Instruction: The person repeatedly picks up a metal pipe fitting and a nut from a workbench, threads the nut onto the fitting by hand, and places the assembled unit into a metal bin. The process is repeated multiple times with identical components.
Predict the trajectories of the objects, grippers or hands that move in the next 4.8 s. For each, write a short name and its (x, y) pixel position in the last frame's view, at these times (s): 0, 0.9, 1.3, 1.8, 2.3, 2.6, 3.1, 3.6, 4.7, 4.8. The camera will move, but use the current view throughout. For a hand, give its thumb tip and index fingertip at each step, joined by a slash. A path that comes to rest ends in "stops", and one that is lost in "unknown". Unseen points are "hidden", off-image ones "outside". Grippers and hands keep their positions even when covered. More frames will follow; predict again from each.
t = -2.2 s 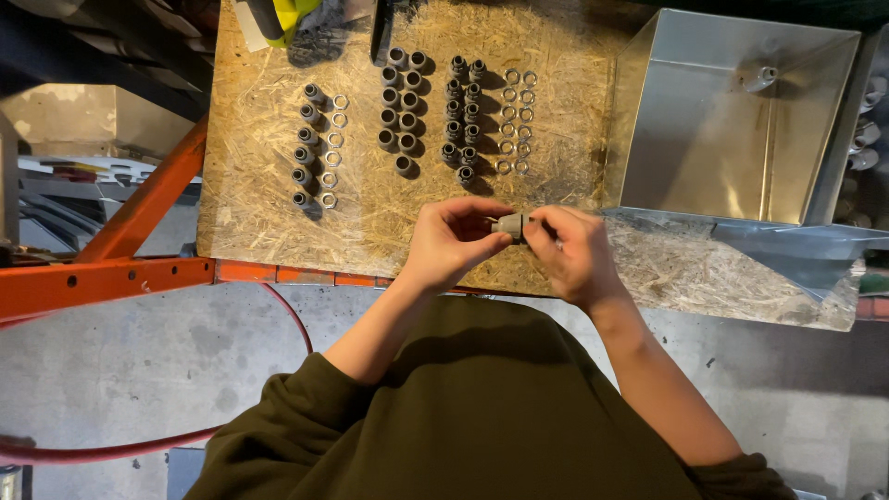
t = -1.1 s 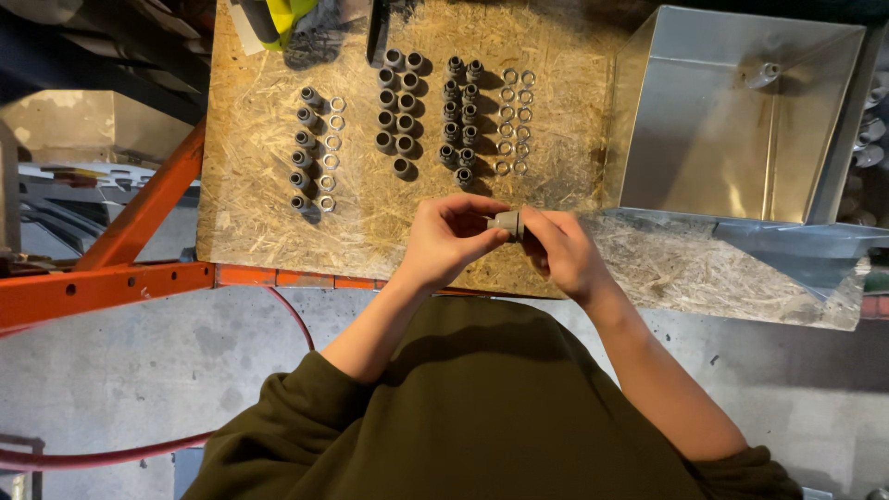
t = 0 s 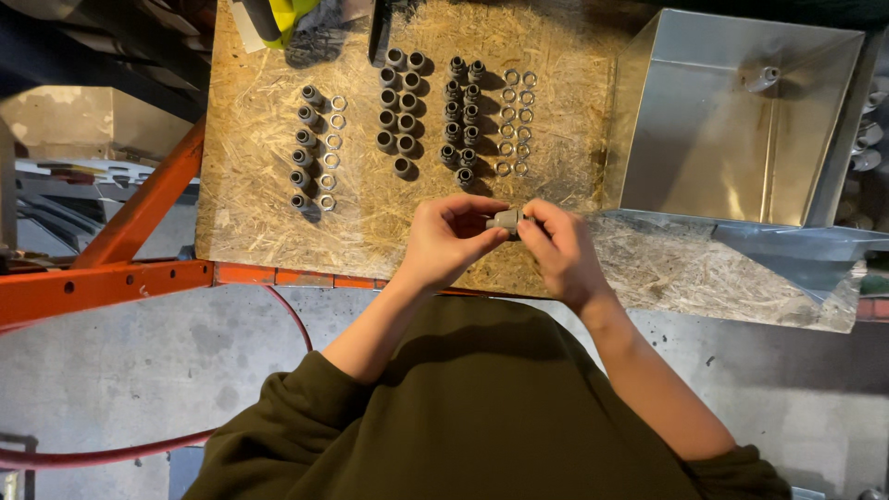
grey assembled pipe fitting: (507, 222) (513, 225) (509, 226) (481, 213) (464, 217) (464, 218) (483, 214) (497, 227) (503, 239) (504, 239)
thin silver lock nut: (521, 168) (521, 168) (521, 168) (521, 168) (521, 168) (519, 168) (512, 187) (516, 219) (525, 252) (530, 254)
left hand: (508, 235)/(503, 206) (510, 236)/(510, 208) (510, 234)/(506, 209) (482, 223)/(477, 201) (459, 223)/(452, 205) (460, 224)/(453, 207) (480, 218)/(472, 201) (496, 228)/(492, 214) (503, 248)/(497, 225) (504, 246)/(496, 226)
right hand: (520, 215)/(526, 248) (521, 212)/(525, 247) (521, 212)/(521, 246) (529, 193)/(530, 197) (513, 182)/(516, 177) (515, 181)/(521, 181) (507, 213)/(514, 199) (513, 231)/(515, 215) (518, 252)/(523, 232) (523, 247)/(523, 234)

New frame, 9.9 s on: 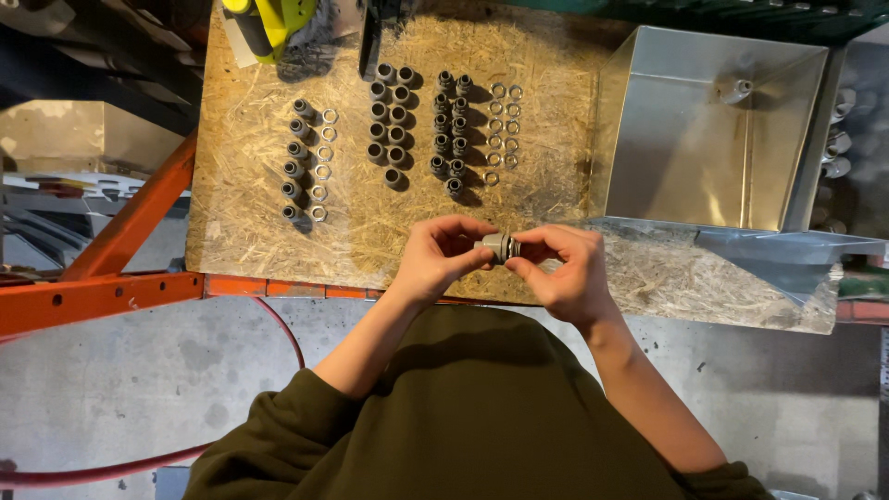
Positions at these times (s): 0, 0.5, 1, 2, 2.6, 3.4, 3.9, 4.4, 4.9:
grey assembled pipe fitting: (496, 247) (495, 246) (498, 242) (661, 169) (723, 97) (705, 94) (713, 90) stops
thin silver lock nut: (511, 247) (510, 246) (511, 242) (660, 164) (727, 92) (709, 89) (717, 86) stops
left hand: (496, 253)/(493, 231) (497, 257)/(492, 231) (497, 254)/(492, 227) (458, 271)/(473, 238) (483, 256)/(496, 223) (479, 255)/(493, 223) (472, 259)/(490, 226) (439, 251)/(449, 228) (405, 200)/(388, 182)
right hand: (507, 257)/(514, 238) (507, 249)/(512, 245) (509, 250)/(514, 240) (630, 181)/(650, 163) (700, 104)/(718, 94) (687, 98)/(699, 95) (701, 105)/(717, 96) (535, 189)/(547, 170) (469, 215)/(472, 194)

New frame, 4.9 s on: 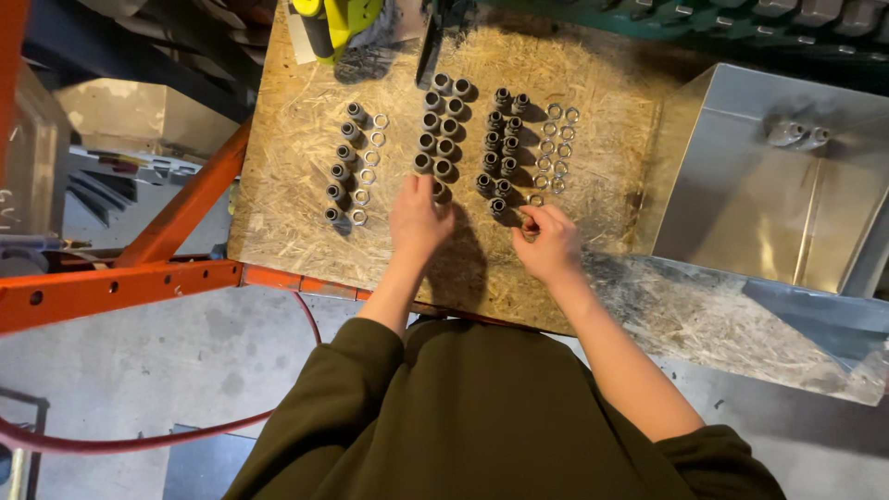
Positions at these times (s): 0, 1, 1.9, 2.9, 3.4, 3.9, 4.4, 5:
grey fitting cap: (439, 192) (445, 235) (509, 246) (516, 251) (517, 250) (518, 252) stops
grey threaded fitting body: (497, 207) (500, 210) (529, 255) (532, 256) (533, 256) (534, 257) (537, 261) (535, 265)
left hand: (449, 209)/(435, 189) (451, 241)/(441, 226) (513, 256)/(507, 236) (514, 244)/(511, 245) (515, 245)/(512, 244) (518, 248)/(514, 247) stops
right hand: (513, 231)/(519, 211) (490, 214)/(506, 204) (525, 265)/(524, 242) (521, 266)/(533, 241) (526, 267)/(538, 240) (531, 267)/(542, 248) (532, 269)/(543, 249) (531, 276)/(535, 248)

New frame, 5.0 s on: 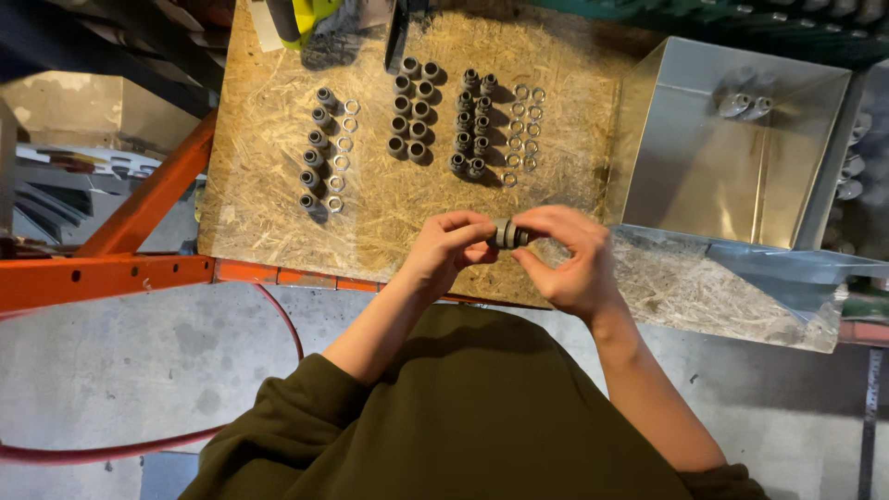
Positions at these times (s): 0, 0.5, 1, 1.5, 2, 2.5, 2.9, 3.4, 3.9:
grey fitting cap: (496, 235) (492, 230) (485, 229) stops
left hand: (496, 228)/(496, 229) (490, 225)/(487, 227) (484, 222)/(480, 224) (485, 219)/(483, 220) (481, 219)/(480, 219) (477, 219)/(475, 219) (483, 219)/(481, 216) (489, 220)/(487, 214) (491, 220)/(488, 214)
right hand: (510, 248)/(513, 220) (506, 243)/(506, 217) (499, 241)/(505, 217) (503, 241)/(508, 212) (501, 239)/(507, 211) (494, 243)/(503, 215) (501, 231)/(512, 217) (507, 217)/(506, 237) (506, 219)/(509, 246)

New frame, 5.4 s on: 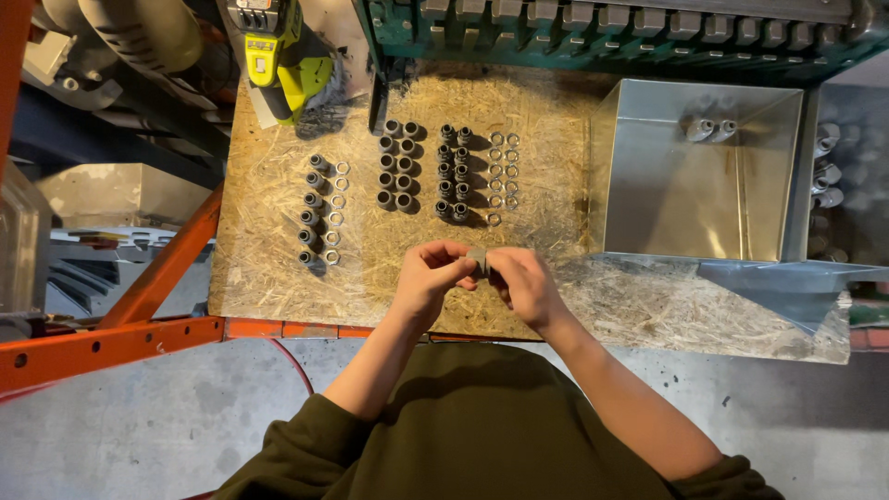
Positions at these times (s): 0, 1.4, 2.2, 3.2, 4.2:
grey fitting cap: (475, 262) (453, 253) (444, 255) (472, 260) (475, 259)
grey threaded fitting body: (486, 264) (468, 253) (459, 253) (486, 260) (488, 259)
thin silver lock nut: (495, 219) (495, 219) (486, 227) (487, 261) (490, 262)
left hand: (478, 262)/(475, 255) (450, 254)/(449, 249) (440, 251)/(442, 248) (470, 253)/(470, 253) (476, 256)/(473, 251)
right hand: (483, 252)/(495, 288) (496, 236)/(495, 225) (484, 233)/(489, 233) (489, 265)/(487, 246) (490, 275)/(493, 245)

